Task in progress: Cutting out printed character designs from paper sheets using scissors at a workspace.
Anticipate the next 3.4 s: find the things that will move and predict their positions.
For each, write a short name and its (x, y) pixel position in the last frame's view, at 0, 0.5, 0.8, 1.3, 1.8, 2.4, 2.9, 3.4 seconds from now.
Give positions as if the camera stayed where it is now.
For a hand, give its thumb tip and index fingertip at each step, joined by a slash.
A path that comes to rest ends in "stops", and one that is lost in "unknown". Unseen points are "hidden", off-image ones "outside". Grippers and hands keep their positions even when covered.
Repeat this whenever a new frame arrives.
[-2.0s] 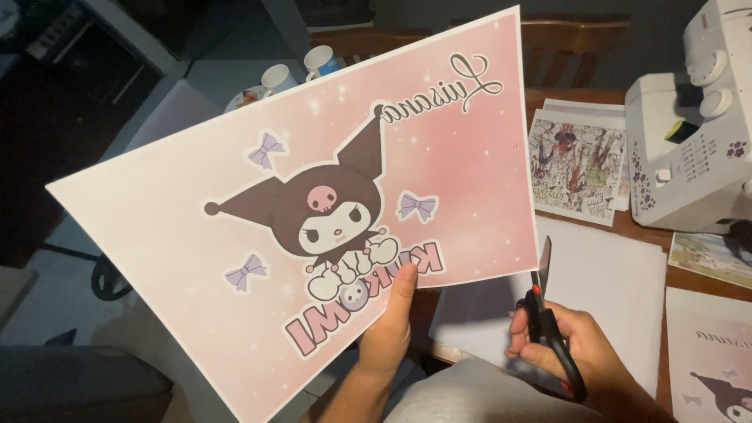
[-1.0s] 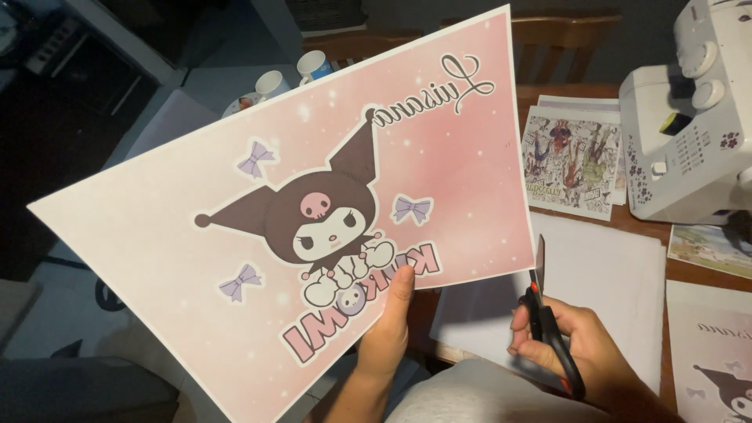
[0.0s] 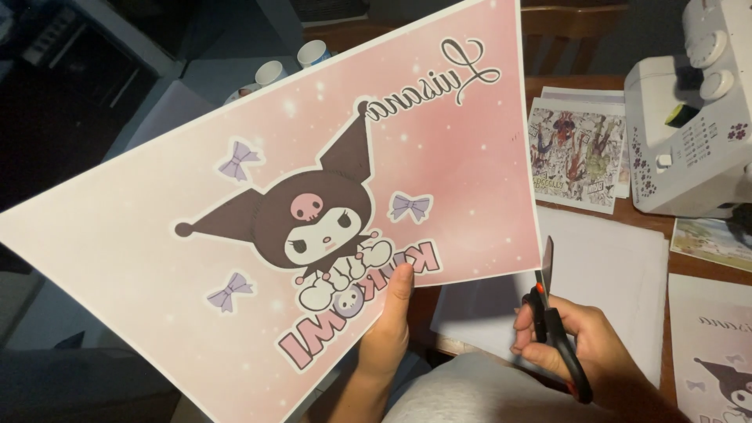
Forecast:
pink Kuromi printed sheet: (315, 217) (314, 217) (312, 218) (316, 221) (310, 227) stops
black and red scissors: (546, 316) (545, 318) (544, 319) (544, 317) (544, 314) (539, 306) stops
left hand: (408, 268)/(395, 235) (407, 269)/(400, 243) (407, 271)/(399, 245) (407, 269)/(396, 239) (406, 269)/(384, 234) (403, 270)/(382, 237) (404, 267)/(374, 237) (404, 270)/(367, 240)
right hand: (519, 348)/(520, 336) (522, 350)/(519, 335) (522, 351)/(518, 334) (521, 350)/(519, 330) (519, 344)/(520, 333) (514, 330)/(522, 338) (509, 325)/(523, 334) (506, 325)/(527, 334)

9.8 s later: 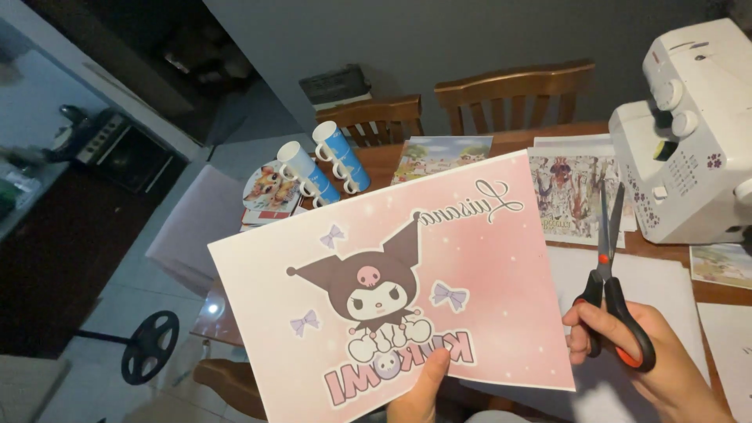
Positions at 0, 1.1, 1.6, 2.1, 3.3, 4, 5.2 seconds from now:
pink Kuromi printed sheet: hidden (420, 271) (440, 266) (500, 272) (487, 237) (355, 173) (357, 195)
black and red scissors: (606, 284) hidden hidden (666, 143) (738, 79) (551, 335) (547, 349)

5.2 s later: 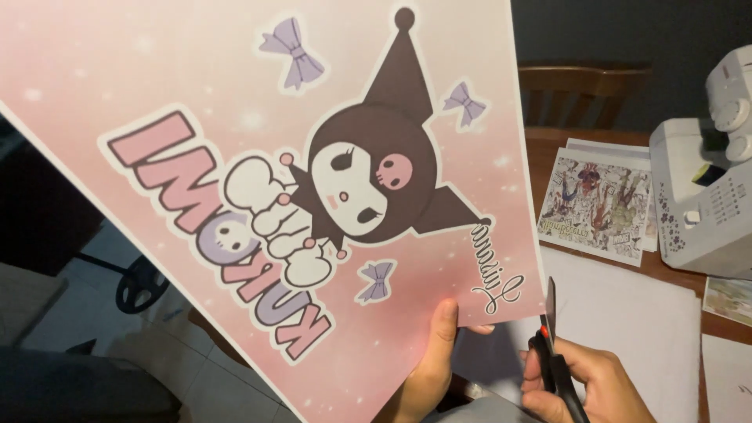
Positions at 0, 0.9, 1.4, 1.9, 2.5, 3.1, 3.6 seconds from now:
pink Kuromi printed sheet: (367, 180) (360, 188) (357, 182) (368, 197) (372, 191) (375, 193) (392, 198)
black and red scissors: (551, 355) (540, 351) (537, 339) (535, 327) (538, 327) (543, 329) (551, 333)
left hand: (448, 305)/(477, 330) (447, 303)/(479, 334) (438, 293)/(470, 325) (452, 304)/(484, 343) (452, 304)/(487, 337) (452, 308)/(484, 342) (454, 314)/(495, 338)
right hand: (522, 396)/(533, 378) (507, 378)/(546, 395) unknown

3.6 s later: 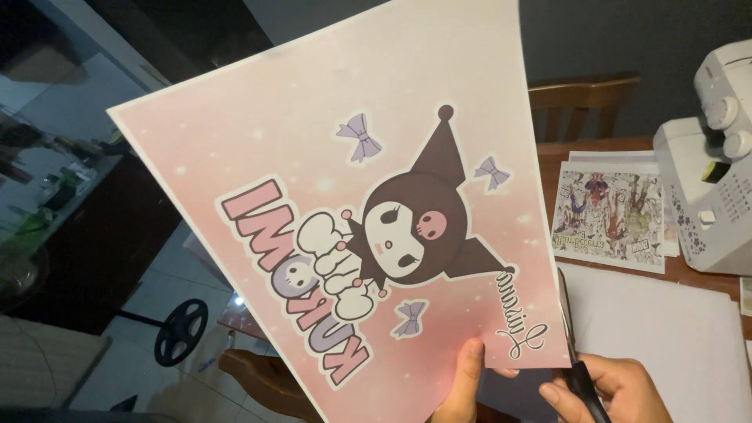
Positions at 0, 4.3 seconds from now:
right hand: (541, 383)/(521, 369) (572, 363)/(575, 362)

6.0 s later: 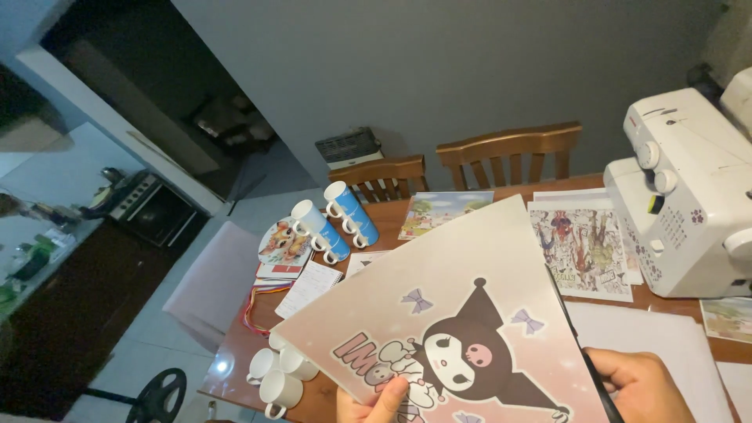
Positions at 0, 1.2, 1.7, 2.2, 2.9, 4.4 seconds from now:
pink Kuromi printed sheet: (465, 358) hidden hidden (470, 371) (443, 260) (364, 320)
black and red scissors: (587, 362) (590, 338) (585, 343) (595, 287) (629, 244) (575, 397)
right hand: (552, 398)/(540, 364) (537, 381)/(534, 347) (526, 384)/(523, 358) (576, 316)/(574, 345) (561, 261)/(577, 265) outside

